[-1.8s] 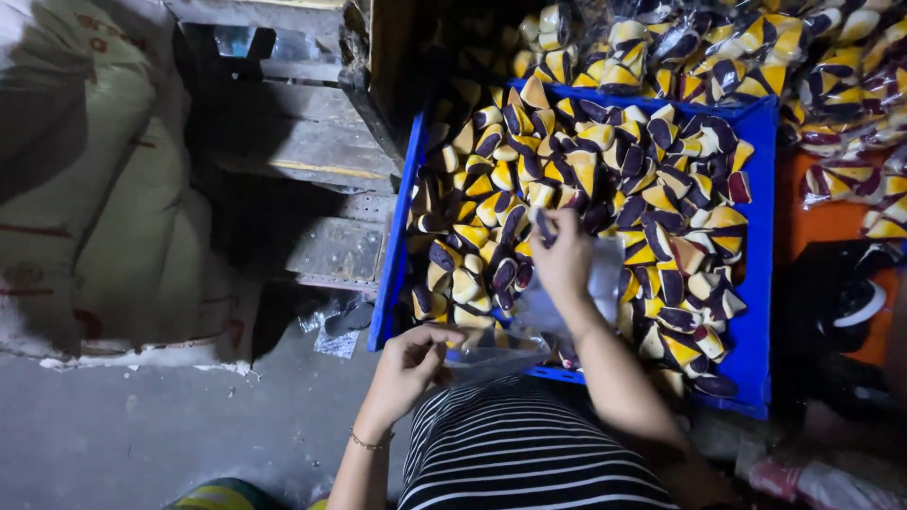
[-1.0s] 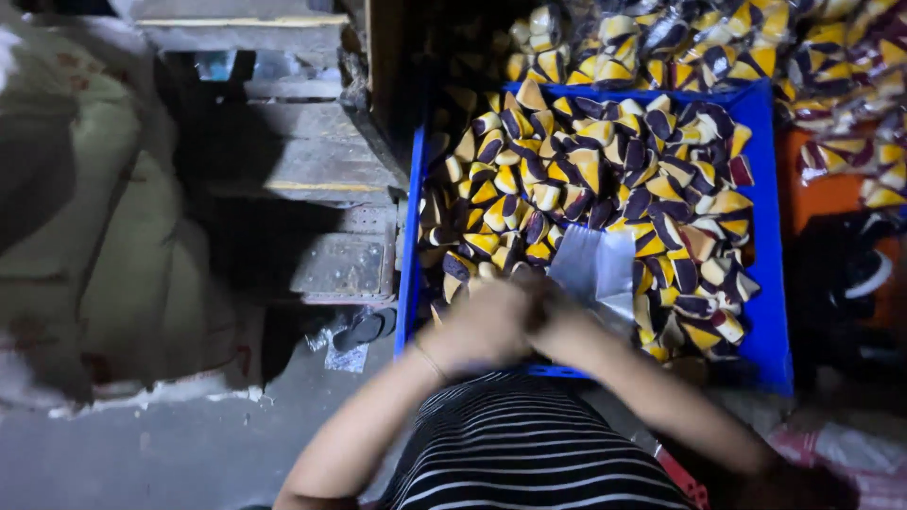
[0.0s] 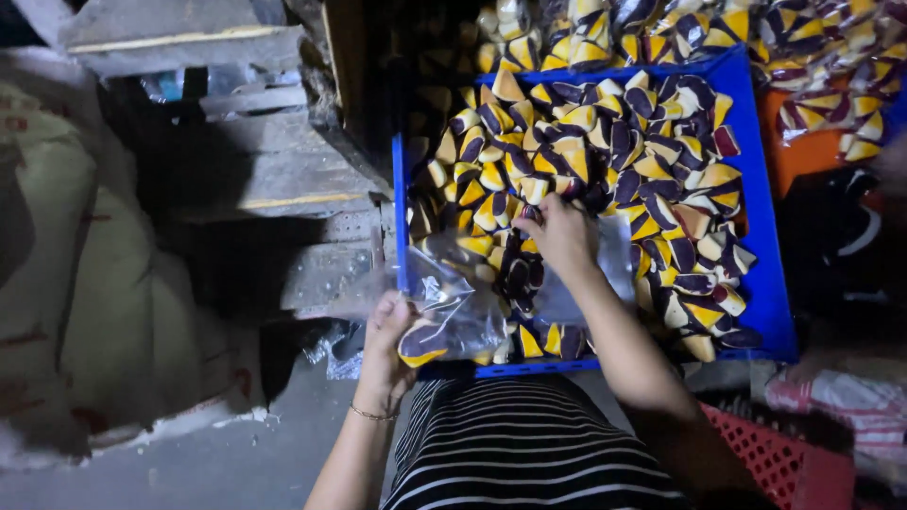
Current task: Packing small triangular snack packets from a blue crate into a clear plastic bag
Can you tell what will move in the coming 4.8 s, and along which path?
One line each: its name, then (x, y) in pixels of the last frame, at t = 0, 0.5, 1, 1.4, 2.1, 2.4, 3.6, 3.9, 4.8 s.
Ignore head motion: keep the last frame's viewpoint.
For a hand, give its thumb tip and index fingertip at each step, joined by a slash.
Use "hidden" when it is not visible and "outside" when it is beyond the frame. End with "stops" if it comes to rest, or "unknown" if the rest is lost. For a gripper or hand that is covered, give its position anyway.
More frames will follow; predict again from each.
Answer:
clear plastic bag: (446, 309) (465, 350) (476, 342) (456, 328) (464, 322) (488, 324) (460, 377) (454, 362) (438, 315)
yellow and purple triangular snacks: (422, 346) (455, 399) (476, 393) (444, 379) (468, 358) (498, 361) (465, 420) (456, 404) (418, 354)
yellow and purple triangular snacks: hidden hidden (522, 254) (535, 257) (477, 306) (476, 302) (408, 394) (401, 372) (380, 303)
left hand: (413, 306)/(416, 310) (429, 355)/(435, 360) (444, 359)/(452, 358) (415, 341)/(425, 339) (466, 309)/(457, 299) (503, 328)/(495, 297) (426, 406)/(426, 364) (421, 384)/(428, 348) (395, 310)/(408, 305)
right hand: (514, 233)/(528, 222) (550, 208)/(553, 183) (528, 258)/(523, 243) (526, 263)/(536, 248) (486, 312)/(479, 297) (491, 314)/(484, 306) (521, 269)/(529, 257) (524, 281)/(534, 257) (531, 266)/(548, 254)

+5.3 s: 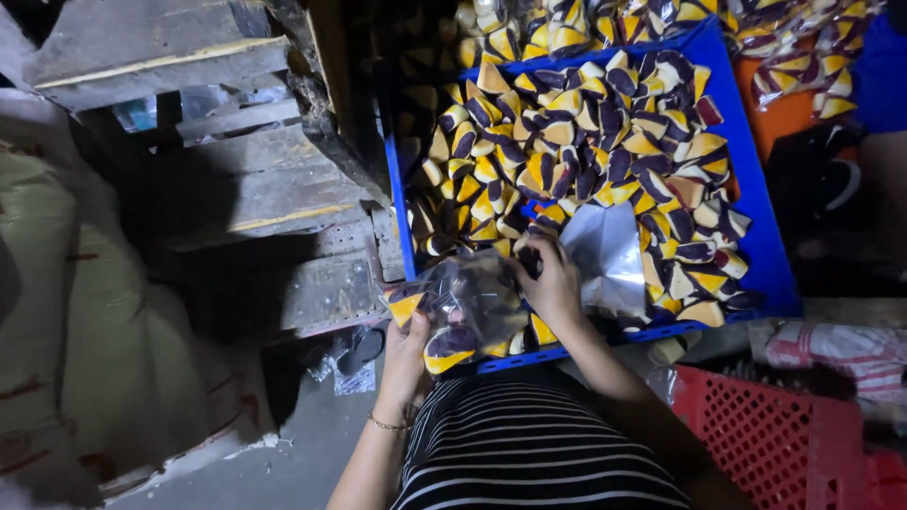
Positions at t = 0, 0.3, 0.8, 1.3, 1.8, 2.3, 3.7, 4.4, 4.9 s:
clear plastic bag: (461, 307) (474, 307) (520, 307) (648, 266) (780, 167) hidden hidden hidden hidden
clear plastic bag: hidden hidden hidden hidden (592, 253) (575, 301) (565, 359) (531, 328) (506, 307)
yellow and purple triangular snacks: (449, 348) (471, 347) hidden hidden hidden hidden hidden hidden hidden
yellow and purple triangular snacks: (405, 303) (421, 306) (502, 303) (599, 262) hidden hidden hidden hidden hidden
left hand: (419, 305)/(433, 302) (441, 306)/(450, 296) (543, 291)/(519, 275) (637, 252)/(612, 240) (591, 262)/(593, 262) (578, 298)/(579, 290) (525, 370)/(536, 347) (564, 329)/(563, 306) (502, 309)/(505, 301)
right hand: (508, 260)/(524, 245) (536, 254)/(546, 236) (561, 320)/(557, 287) (664, 250)/(709, 223) (807, 154)/(801, 146) (583, 299)/(577, 291) (523, 250)/(535, 223) (533, 301)/(528, 270) (520, 352)/(508, 342)

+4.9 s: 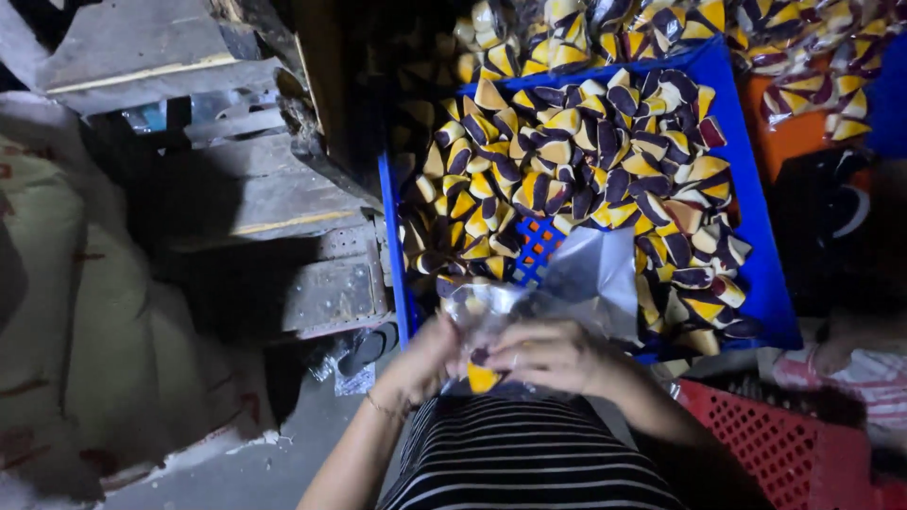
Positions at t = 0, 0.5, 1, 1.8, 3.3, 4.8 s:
clear plastic bag: (489, 333) (439, 309) (455, 333) (469, 342) (485, 313) (457, 331)
yellow and purple triangular snacks: (482, 371) (416, 357) (449, 385) (459, 396) (473, 353) (441, 382)
yellow and purple triangular snacks: hidden hidden hidden (419, 359) (439, 313) (407, 335)
left hand: (485, 334)/(491, 325) (413, 315)/(410, 316) (432, 342)/(432, 337) (472, 354)/(451, 338) (473, 316)/(450, 287) (445, 337)/(426, 302)
right hand: (500, 382)/(487, 372) (514, 204)/(537, 167) (525, 233)/(516, 213) (501, 281)/(494, 268) (549, 264)/(559, 228) (543, 248)/(544, 236)

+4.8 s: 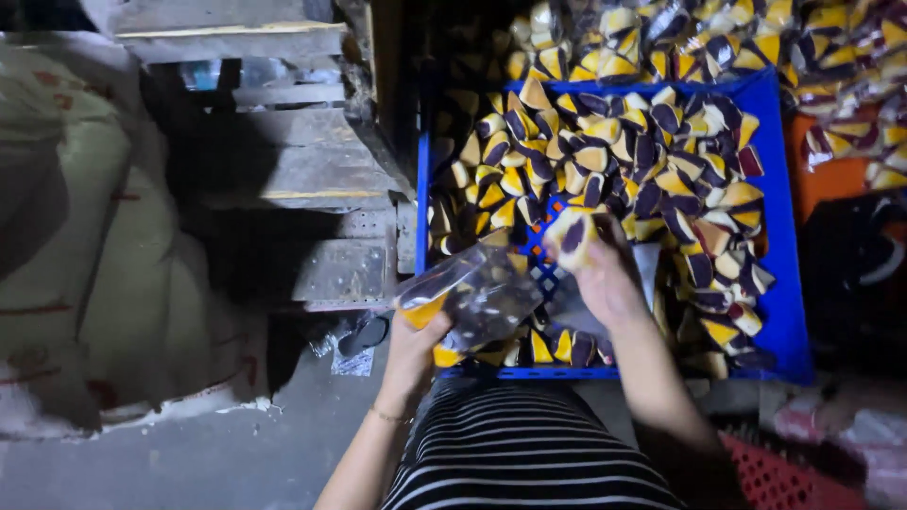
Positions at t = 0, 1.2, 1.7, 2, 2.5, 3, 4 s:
clear plastic bag: (475, 297) (846, 221) (857, 227) hidden hidden hidden hidden
clear plastic bag: hidden (611, 279) (620, 304) (567, 343) (464, 340) (513, 323) (557, 375)
yellow and purple triangular snacks: hidden hidden hidden hidden (530, 256) (530, 200) (555, 415)
left hand: (460, 307)/(445, 275) (606, 308)/(607, 310) (611, 294)/(601, 290) (525, 352)/(534, 359) (415, 336)/(443, 325) (485, 315)/(497, 293) (564, 370)/(555, 356)
right hand: (566, 237)/(569, 227) (866, 202)/(860, 193) (623, 287)/(614, 279) (573, 284)/(567, 281) (530, 269)/(522, 249) (528, 212)/(528, 194) (572, 414)/(568, 399)

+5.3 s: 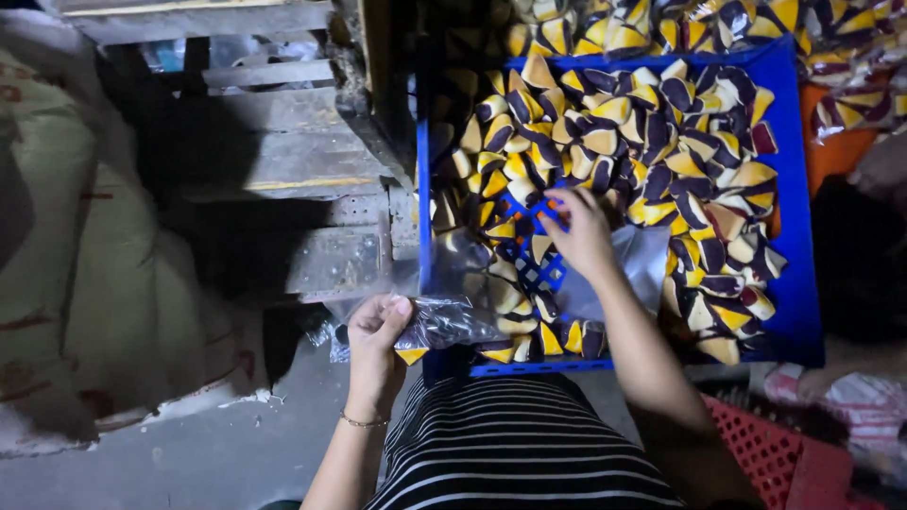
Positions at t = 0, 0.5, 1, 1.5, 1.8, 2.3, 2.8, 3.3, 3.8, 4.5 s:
clear plastic bag: (432, 315) (447, 338) (509, 368) (549, 400) (430, 397) (431, 333) (453, 313) (558, 316) (690, 290) (870, 227)
yellow and purple triangular snacks: (411, 351) (426, 378) (484, 408) (531, 418) (430, 435) (421, 383) (424, 362) (550, 354) hidden hidden
yellow and purple triangular snacks: hidden (560, 224) (569, 254) (499, 377) (376, 405) (390, 332) (397, 310) (514, 306) (637, 293) hidden
left hand: (408, 299)/(408, 306) (418, 326)/(416, 331) (468, 357)/(464, 350) (543, 379)/(506, 355) (407, 387)/(385, 376) (431, 337)/(406, 311) (438, 314)/(419, 284) (555, 318)/(521, 290) (653, 305)/(626, 264) (640, 273)/(610, 289)
right hand: (540, 219)/(543, 197) (538, 236)/(556, 218) (566, 279)/(568, 240) (534, 362)/(523, 347) (522, 293)/(521, 265) (478, 216)/(502, 208) (542, 237)/(550, 218) (556, 328)/(563, 293) (725, 253)/(748, 246) (685, 265)/(699, 213)

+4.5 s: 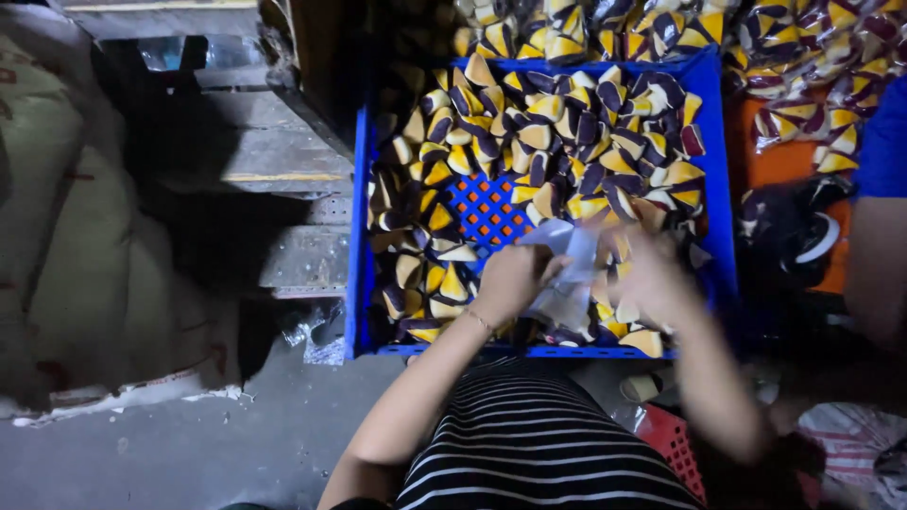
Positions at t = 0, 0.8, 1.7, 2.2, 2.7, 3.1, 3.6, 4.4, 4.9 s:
clear plastic bag: (560, 269) (360, 326) (359, 323) (430, 306) (491, 329) (450, 346) (392, 349) (350, 280) (402, 313)
yellow and purple triangular snacks: hidden hidden (401, 259) (440, 253) (475, 366) (457, 387) (371, 391) (331, 318) (394, 341)
yellow and purple triangular snacks: hidden hidden hidden hidden hidden hidden (474, 254) (467, 244) (376, 297)
left hand: (567, 259)/(544, 276) (299, 316)/(314, 303) (329, 322)/(351, 306) (401, 309)/(414, 293) (496, 319)/(473, 283) (461, 362)/(459, 349) (344, 365)/(353, 355) (325, 284)/(333, 271) (413, 308)/(407, 283)
right hand: (611, 253)/(621, 200) (472, 261)/(451, 236) (396, 267)/(405, 253) (438, 267)/(437, 237) (505, 370)/(495, 350) (473, 396)/(459, 372) (471, 260)/(466, 243) (463, 255)/(469, 232) (415, 284)/(413, 264)

